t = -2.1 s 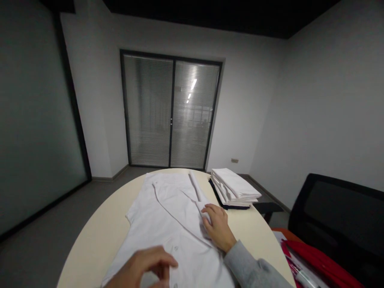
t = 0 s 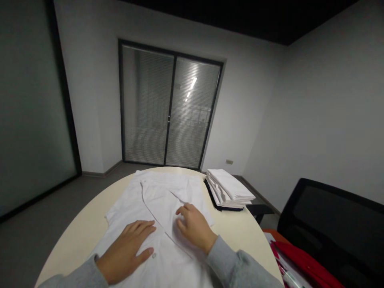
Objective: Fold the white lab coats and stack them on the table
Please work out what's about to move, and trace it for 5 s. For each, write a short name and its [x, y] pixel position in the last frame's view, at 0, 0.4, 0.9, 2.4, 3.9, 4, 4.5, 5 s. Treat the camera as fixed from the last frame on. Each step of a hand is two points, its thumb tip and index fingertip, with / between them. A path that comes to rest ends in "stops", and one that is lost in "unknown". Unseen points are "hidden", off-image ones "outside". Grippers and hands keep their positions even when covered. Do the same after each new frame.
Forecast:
white buttoned lab coat: [157, 224] [161, 214] [158, 219] [160, 232] [170, 224] stops
left hand: [150, 250]/[157, 231] [153, 246]/[158, 230] [150, 239]/[155, 231] [103, 187]/[99, 176] [146, 219]/[144, 205] [149, 226]/[148, 209] [102, 232]/[121, 215] [156, 217]/[159, 203]
right hand: [180, 220]/[177, 214] [131, 204]/[133, 197] [154, 188]/[154, 174] [171, 263]/[167, 237] [171, 230]/[168, 215] stops

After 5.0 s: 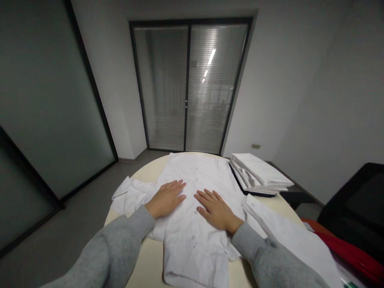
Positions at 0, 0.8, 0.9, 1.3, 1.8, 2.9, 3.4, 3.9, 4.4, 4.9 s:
white buttoned lab coat: [195, 204] [187, 205] stops
left hand: [183, 196]/[184, 185] [181, 202]/[181, 190] [180, 202]/[180, 190] [179, 203]/[180, 190] [179, 203]/[180, 191] stops
right hand: [198, 209]/[194, 196] [215, 216]/[216, 202] [223, 214]/[223, 204] [266, 230]/[269, 221] [286, 246]/[271, 234] [305, 256]/[298, 243] [254, 225]/[243, 218] [264, 244]/[264, 230] unknown

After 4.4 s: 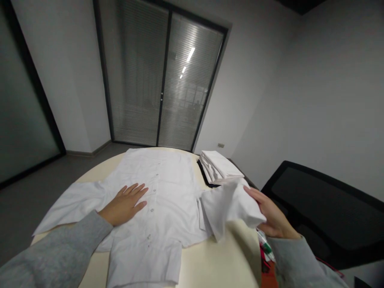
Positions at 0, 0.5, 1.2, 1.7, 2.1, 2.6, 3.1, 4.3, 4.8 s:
white buttoned lab coat: [154, 202] [154, 202] [159, 202] [162, 203] stops
left hand: [144, 202]/[147, 190] [143, 202]/[148, 190] [183, 188]/[182, 182] [182, 187]/[187, 181] [202, 188]/[202, 182] [204, 190]/[204, 186] [208, 192]/[205, 188] [160, 197]/[168, 183] [150, 181]/[157, 182]

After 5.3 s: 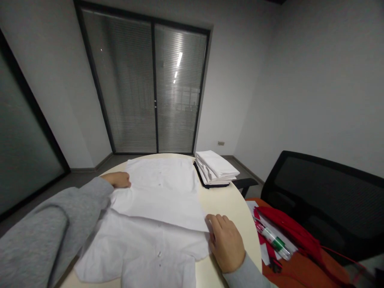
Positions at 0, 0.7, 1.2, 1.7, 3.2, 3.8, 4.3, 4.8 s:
white buttoned lab coat: [159, 211] [162, 209] [164, 211] [163, 212] [145, 219] stops
right hand: [218, 235]/[208, 226] [213, 234]/[206, 228] [222, 234]/[215, 232] [225, 233]/[223, 233] [170, 209]/[172, 196] [185, 203]/[185, 191] [186, 207]/[184, 195] [189, 200]/[187, 193]

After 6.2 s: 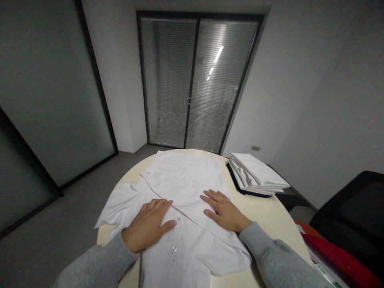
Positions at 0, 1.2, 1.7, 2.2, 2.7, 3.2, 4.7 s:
white buttoned lab coat: [181, 205] [191, 201] [192, 201] [190, 201] [194, 199] [192, 203] [190, 204]
left hand: [171, 221]/[171, 204] [143, 189]/[142, 181] [136, 187]/[124, 177] [123, 184]/[123, 184] [196, 188]/[203, 180] [159, 184]/[152, 175] [159, 205]/[163, 202]
right hand: [207, 210]/[202, 196] [218, 202]/[214, 191] [219, 202]/[215, 192] [219, 203]/[215, 193] [219, 203]/[215, 192] [218, 203]/[215, 192] [223, 176]/[221, 175]

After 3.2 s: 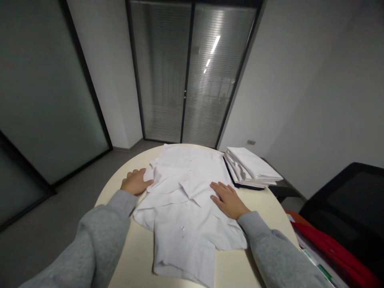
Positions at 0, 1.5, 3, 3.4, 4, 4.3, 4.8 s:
left hand: [152, 179]/[145, 170] [151, 201]/[155, 197] [145, 172]/[143, 177] [140, 177]/[143, 173] [144, 177]/[145, 175] [148, 191]/[148, 181] [143, 230]/[151, 206]
right hand: [213, 197]/[209, 186] [217, 170]/[215, 169] [216, 169]/[215, 166] [217, 165]/[215, 165] [213, 174]/[215, 174] [206, 175]/[206, 169] [205, 177]/[207, 170]

